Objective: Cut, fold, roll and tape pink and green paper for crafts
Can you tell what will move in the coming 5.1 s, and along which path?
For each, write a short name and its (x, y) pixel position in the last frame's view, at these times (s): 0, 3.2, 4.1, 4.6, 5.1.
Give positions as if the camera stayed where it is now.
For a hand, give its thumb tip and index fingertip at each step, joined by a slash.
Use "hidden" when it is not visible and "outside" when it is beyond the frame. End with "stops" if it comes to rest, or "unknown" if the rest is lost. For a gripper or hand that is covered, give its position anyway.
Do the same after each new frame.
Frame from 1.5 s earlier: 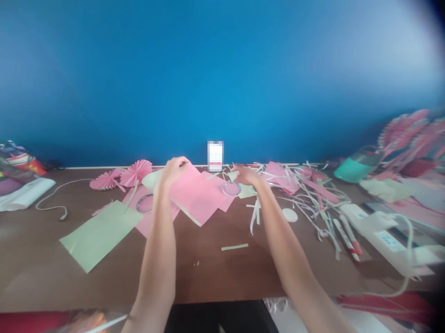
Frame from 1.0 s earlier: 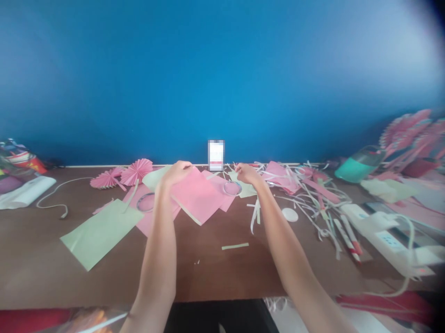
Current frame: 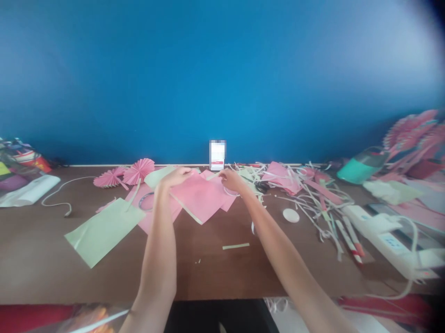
pink paper sheet with a pale taped edge: (200, 198) (224, 201) (226, 194) (228, 196) (230, 201)
left hand: (196, 173)/(195, 177) (182, 177)/(179, 175) (181, 177)/(182, 179) (184, 177)/(186, 174) (178, 172)/(179, 173)
right hand: (226, 180)/(218, 178) (243, 184)/(244, 188) (237, 169)/(241, 174) (245, 189)/(246, 187) (247, 191)/(246, 188)

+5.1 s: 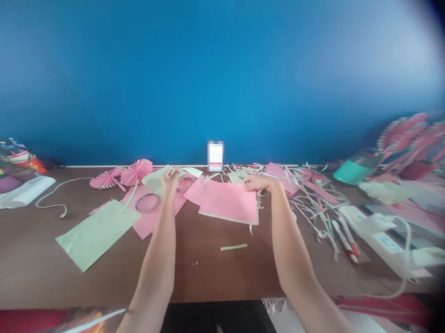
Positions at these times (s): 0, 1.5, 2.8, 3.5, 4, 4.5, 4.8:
pink paper sheet with a pale taped edge: (229, 202) (231, 178) (241, 181) (220, 194) stops
small light green paper rectangle: (189, 171) (194, 167) (198, 164) (181, 171) (201, 172) (198, 172) (209, 172)
dark-handled scissors: hidden hidden hidden (258, 187) (258, 186) (250, 176) (246, 161)
left hand: (176, 173)/(178, 174) (189, 171)/(191, 171) (191, 173)/(193, 173) (184, 169)/(185, 167) (189, 171)/(194, 167) (199, 170)/(196, 164) (214, 172)/(208, 162)
right hand: (245, 192)/(245, 189) (252, 168)/(250, 169) (252, 168)/(252, 170) (246, 179)/(246, 179) (255, 188)/(256, 184) (254, 182)/(249, 177) (248, 169)/(246, 161)

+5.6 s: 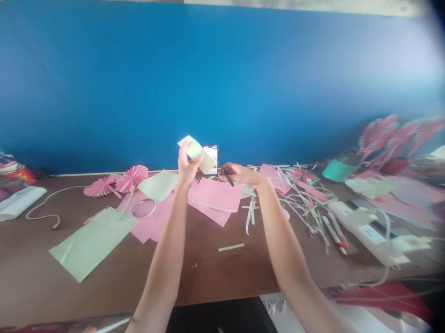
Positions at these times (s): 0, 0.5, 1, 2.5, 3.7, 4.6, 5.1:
left hand: (204, 157)/(190, 141) (203, 161)/(184, 141) (203, 161)/(184, 141) (199, 159)/(177, 140) stops

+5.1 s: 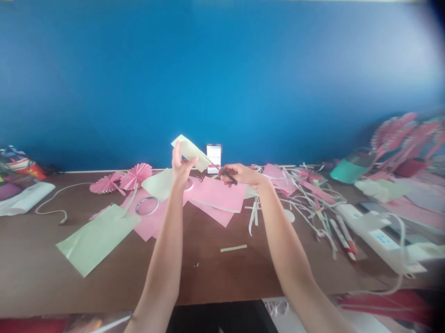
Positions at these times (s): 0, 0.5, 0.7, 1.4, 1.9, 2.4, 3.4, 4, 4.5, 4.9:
left hand: (198, 157)/(177, 139) (199, 158)/(178, 140) (199, 158)/(177, 140) (200, 159)/(180, 140) (199, 159)/(180, 141) (199, 159)/(178, 142) (199, 158)/(179, 142) (201, 161)/(184, 143) stops

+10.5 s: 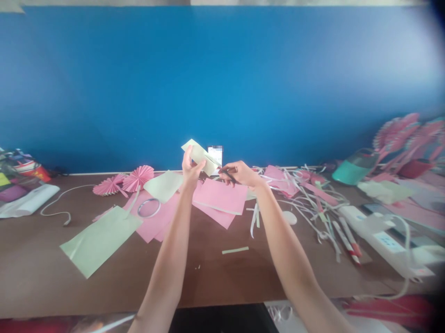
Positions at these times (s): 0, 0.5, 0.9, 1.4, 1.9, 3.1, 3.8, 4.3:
small light green paper rectangle: (200, 157) (202, 158) (204, 157) (207, 157) (209, 157) (217, 161) (220, 168) (191, 172)
dark-handled scissors: (221, 168) (221, 167) (221, 166) (221, 165) (222, 163) (226, 161) (227, 160) (246, 167)
left hand: (205, 160)/(188, 143) (207, 161)/(190, 143) (209, 161)/(193, 143) (213, 162)/(199, 144) (217, 162)/(203, 144) (222, 168)/(216, 149) (225, 176)/(223, 156) (195, 181)/(195, 173)
right hand: (219, 178)/(218, 176) (218, 177)/(218, 176) (218, 176)/(219, 175) (219, 173)/(218, 173) (218, 170)/(217, 171) (222, 167)/(224, 169) (222, 164)/(225, 167) (243, 175)/(247, 171)

